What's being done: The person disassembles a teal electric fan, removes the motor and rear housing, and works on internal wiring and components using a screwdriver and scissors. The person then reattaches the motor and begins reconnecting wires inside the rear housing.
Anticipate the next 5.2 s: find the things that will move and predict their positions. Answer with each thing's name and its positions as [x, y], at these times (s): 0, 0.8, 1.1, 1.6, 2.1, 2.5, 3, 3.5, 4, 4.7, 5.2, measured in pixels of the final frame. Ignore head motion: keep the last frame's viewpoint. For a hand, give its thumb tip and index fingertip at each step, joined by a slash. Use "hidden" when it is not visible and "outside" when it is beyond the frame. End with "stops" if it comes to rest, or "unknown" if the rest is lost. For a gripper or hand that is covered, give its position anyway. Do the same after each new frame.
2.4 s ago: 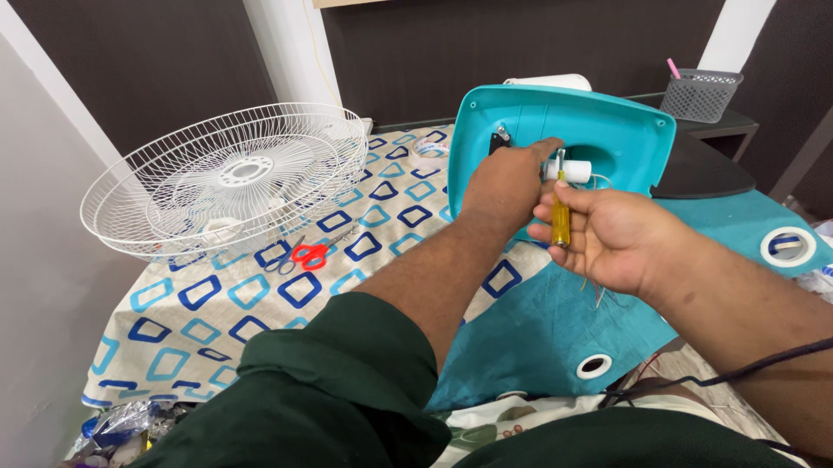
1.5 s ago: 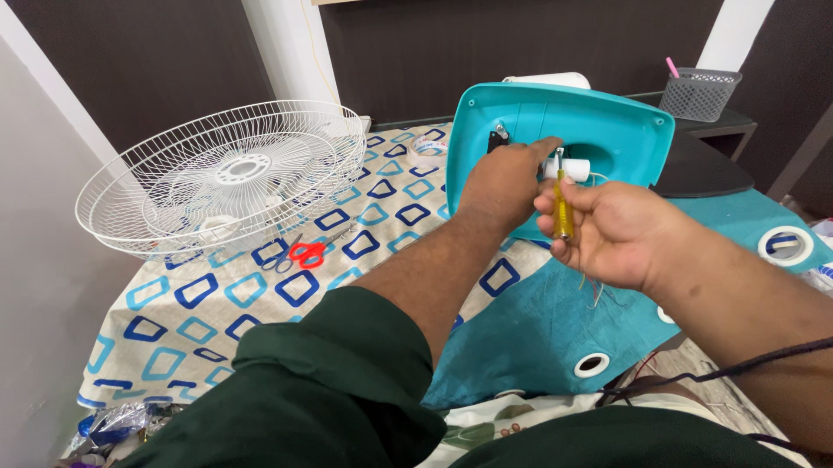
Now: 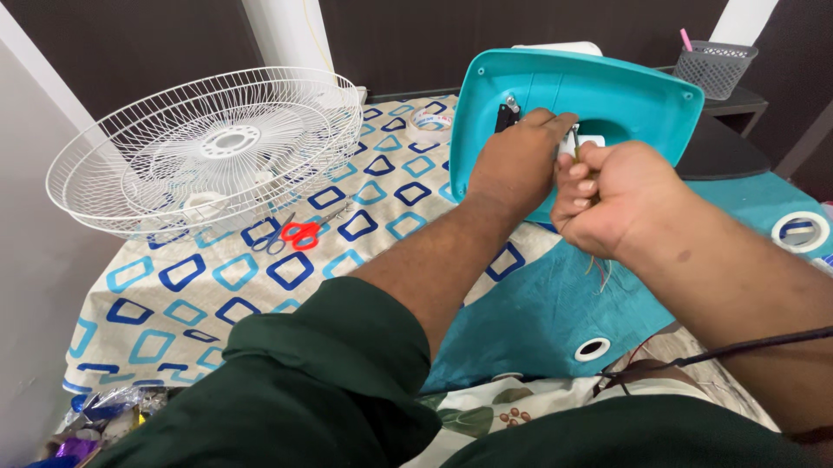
yellow-handled screwdriver: [575, 148] [530, 220] [428, 181] [376, 190] stops
bundle of coloured motor wires: [600, 270] [600, 270] [600, 270] [577, 215] [541, 206] [531, 210] [521, 193] [540, 194] [562, 182] [550, 179] [555, 178]
left hand: [555, 156]/[573, 117] [505, 217]/[514, 207] [402, 189]/[412, 181] [378, 197]/[370, 178] [516, 212]/[523, 205] [519, 216]/[518, 195] [507, 200]/[511, 179] [509, 217]/[509, 201] [566, 230]/[575, 216] [553, 202]/[551, 203] [547, 194]/[550, 191]
right hand: [587, 150]/[580, 154] [525, 217]/[517, 229] [571, 192]/[576, 209] [570, 213]/[574, 225] [554, 185]/[541, 199] [543, 199]/[531, 205] [551, 205]/[541, 208] [580, 222]/[571, 221] [582, 218]/[590, 210] [587, 192]/[623, 164] [597, 162]/[616, 136]

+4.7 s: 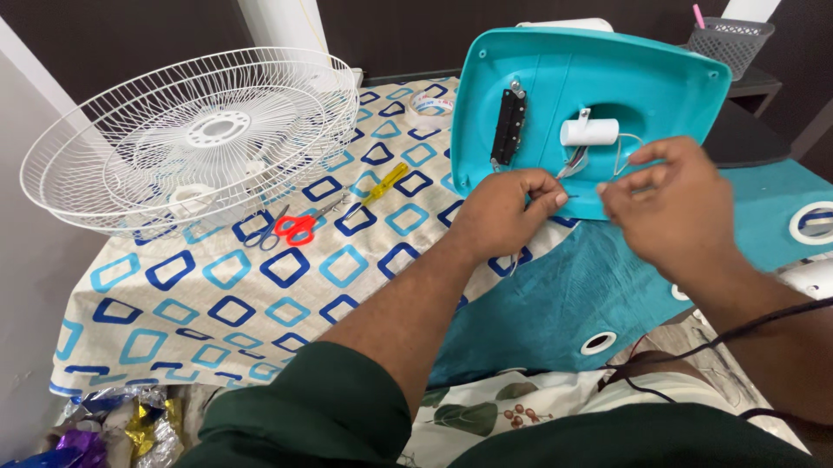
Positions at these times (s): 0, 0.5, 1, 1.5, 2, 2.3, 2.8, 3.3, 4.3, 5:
bundle of coloured motor wires: [562, 174] [567, 173] [570, 172] [570, 170] [573, 171] [584, 161] [543, 252] [544, 252] [579, 244] [577, 246]
white capacitor wire: [627, 148] [627, 148] [623, 151] [628, 151] [628, 153] [633, 152] [631, 149] [641, 149] [646, 169] [643, 164]
left hand: [564, 199]/[562, 199] [557, 190]/[560, 186] [559, 194]/[561, 190] [561, 194]/[563, 191] [564, 196]/[566, 191] [583, 185]/[586, 176] [609, 174]/[614, 170] [611, 169]/[620, 165] [616, 181]/[629, 175] [621, 173]/[627, 170]
right hand: [601, 189]/[641, 158] [613, 156]/[634, 127] [600, 157]/[605, 166] [601, 167]/[605, 161] [615, 172]/[606, 173] [625, 178]/[618, 183] [638, 172]/[626, 174] [640, 175]/[624, 177] [655, 168]/[687, 150] [642, 177]/[646, 178]

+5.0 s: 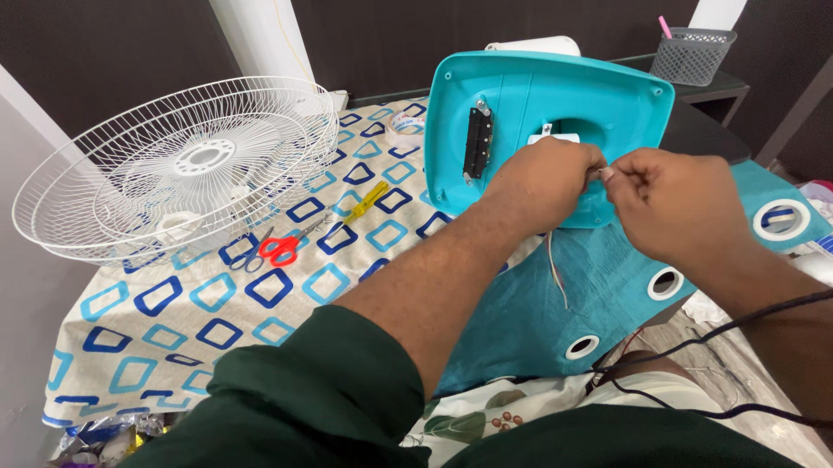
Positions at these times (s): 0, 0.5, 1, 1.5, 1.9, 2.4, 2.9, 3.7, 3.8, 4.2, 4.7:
white capacitor wire: [600, 170] [592, 166] [594, 165] [593, 165] [589, 157] [588, 157] [598, 159] [595, 155] [597, 156] [600, 163] [594, 159]
right hand: [610, 180]/[615, 181] [605, 189]/[613, 185] [602, 171]/[599, 187] [597, 191]/[608, 174] [602, 170]/[591, 185] [590, 183]/[598, 170] [600, 157]/[612, 167] [602, 167]/[612, 154] [600, 168]/[608, 160] [607, 166]/[606, 191] [603, 184]/[612, 153]

